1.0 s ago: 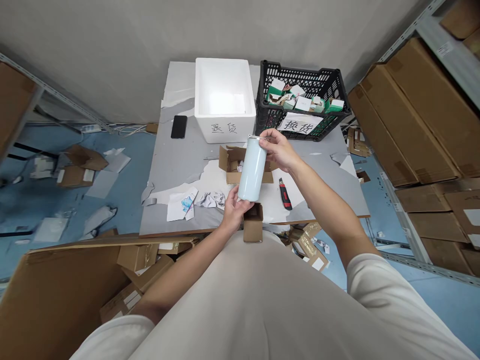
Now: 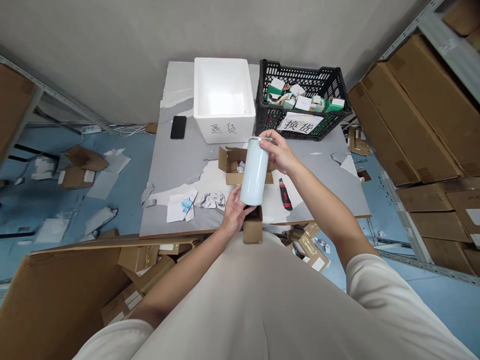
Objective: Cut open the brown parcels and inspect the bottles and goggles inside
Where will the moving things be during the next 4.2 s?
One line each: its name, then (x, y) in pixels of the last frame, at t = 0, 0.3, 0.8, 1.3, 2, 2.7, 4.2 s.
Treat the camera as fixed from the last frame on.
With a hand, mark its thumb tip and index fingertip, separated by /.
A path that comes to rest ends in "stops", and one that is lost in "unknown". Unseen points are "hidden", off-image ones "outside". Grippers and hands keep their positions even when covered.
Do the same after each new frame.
light blue bottle: (254, 172) (250, 172) (257, 175) (259, 196) (250, 203) (249, 204) hidden
small narrow bottle box: (253, 224) (253, 224) (253, 224) (252, 223) (251, 214) (250, 214) (250, 205)
left hand: (243, 200)/(243, 190) (237, 196)/(243, 192) (232, 203)/(234, 190) (250, 223)/(246, 195) (249, 219)/(245, 194) (246, 216)/(240, 202) (248, 218)/(243, 196)
right hand: (259, 142)/(262, 140) (264, 141)/(262, 141) (269, 149)/(274, 146) (272, 187)/(278, 181) (252, 214)/(249, 207) (258, 216)/(255, 197) (249, 219)/(243, 199)

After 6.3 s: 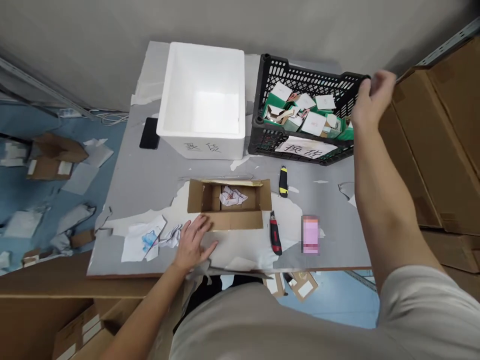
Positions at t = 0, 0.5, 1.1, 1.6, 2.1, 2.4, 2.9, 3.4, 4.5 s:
small brown parcel with yellowish tape: (229, 204) (230, 202) (231, 226) (228, 247) (226, 239) (225, 242) (221, 239) (220, 240) (227, 240)
red and black utility knife: (275, 234) (275, 234) (275, 234) (275, 234) (274, 228) (277, 227) (218, 243) (217, 243) (276, 253)
left hand: (212, 242)/(211, 227) (209, 219)/(208, 211) (198, 252)/(203, 236) (199, 256)/(197, 244) (208, 250)/(198, 236) (220, 274)/(226, 261) (214, 265)/(227, 256) (213, 264)/(227, 256) (212, 261)/(226, 252)
right hand: (368, 83)/(372, 80) (251, 222)/(254, 212) (260, 249)/(258, 240) (259, 254)/(262, 254) (267, 238)/(270, 238) (276, 243)/(282, 231) (231, 255)/(213, 246) (230, 255)/(210, 248) (299, 270)/(271, 255)

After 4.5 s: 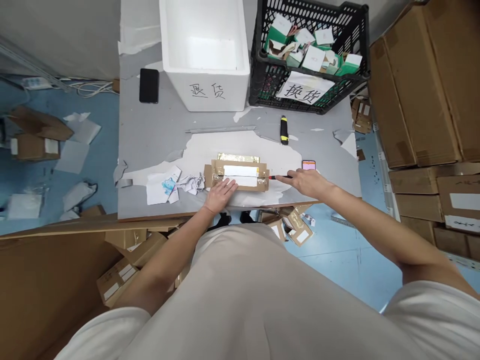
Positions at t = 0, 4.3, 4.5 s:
crumpled printed paper: (192, 184) (250, 158) (235, 153)
left hand: (227, 192)/(238, 186) (255, 172)/(251, 162) (228, 160)/(226, 151)
right hand: (301, 181)/(278, 176) (275, 181)/(278, 174) (237, 161)/(241, 148)

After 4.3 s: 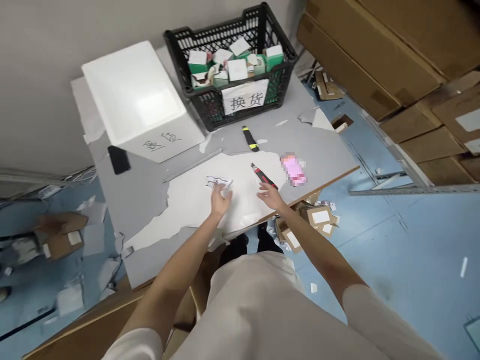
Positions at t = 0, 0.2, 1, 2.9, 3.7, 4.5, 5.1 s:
crumpled printed paper: (219, 184) (209, 184) (330, 234) hidden hidden hidden hidden
left hand: (233, 193)/(227, 185) (207, 192)/(203, 184) (301, 215)/(303, 215) outside outside outside outside
right hand: (255, 193)/(258, 184) (215, 189)/(214, 175) (326, 233)/(334, 227) outside/(163, 353) unknown

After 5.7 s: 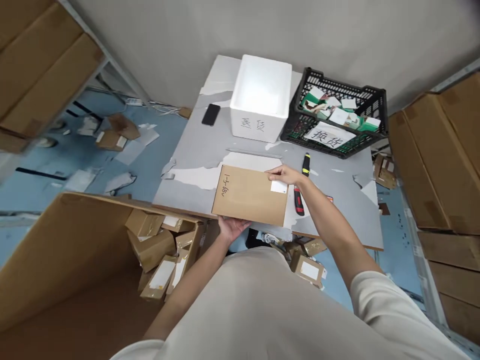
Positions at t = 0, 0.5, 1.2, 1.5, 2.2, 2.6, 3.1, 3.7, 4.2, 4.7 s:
larger brown parcel with handwriting and white labels: (251, 195) (263, 189) (264, 188) (267, 189) (265, 188) stops
left hand: (221, 210)/(239, 208) (232, 202)/(246, 207) (238, 203)/(237, 193) (238, 194)/(236, 186) (230, 193)/(231, 187) (235, 201)/(236, 194) (237, 180)/(237, 180) (232, 201)/(235, 193) (238, 185)/(236, 177) (243, 187)/(238, 182)
right hand: (269, 180)/(261, 177) (281, 176)/(276, 171) (278, 214)/(281, 206) (296, 200)/(293, 196) (295, 203)/(292, 200) (286, 210)/(287, 202) (291, 187)/(288, 192) (282, 211)/(283, 200) (293, 193)/(289, 196) (295, 188)/(289, 196)

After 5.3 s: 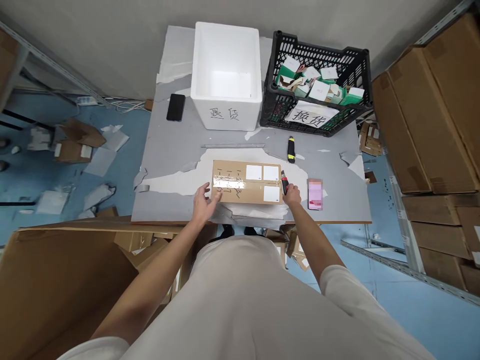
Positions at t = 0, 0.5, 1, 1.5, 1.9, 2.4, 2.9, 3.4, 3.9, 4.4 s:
red and black utility knife: (285, 183) (203, 174) (177, 185) (176, 183) (233, 180) (299, 184) (315, 197) (303, 199) (300, 194) (298, 203)
left hand: (219, 194)/(211, 183) (231, 206)/(235, 193) (231, 204)/(235, 192) (231, 204)/(235, 193) (231, 203)/(234, 193) (231, 204)/(235, 192) (231, 206)/(227, 172) (231, 206)/(228, 165) stops
right hand: (280, 195)/(285, 189) (263, 177)/(254, 165) (243, 182)/(225, 180) (247, 181)/(230, 181) (288, 181)/(268, 181) (319, 189)/(293, 184) (305, 199)/(303, 187) (299, 200)/(298, 189) (303, 205)/(298, 193) (302, 214)/(299, 201)

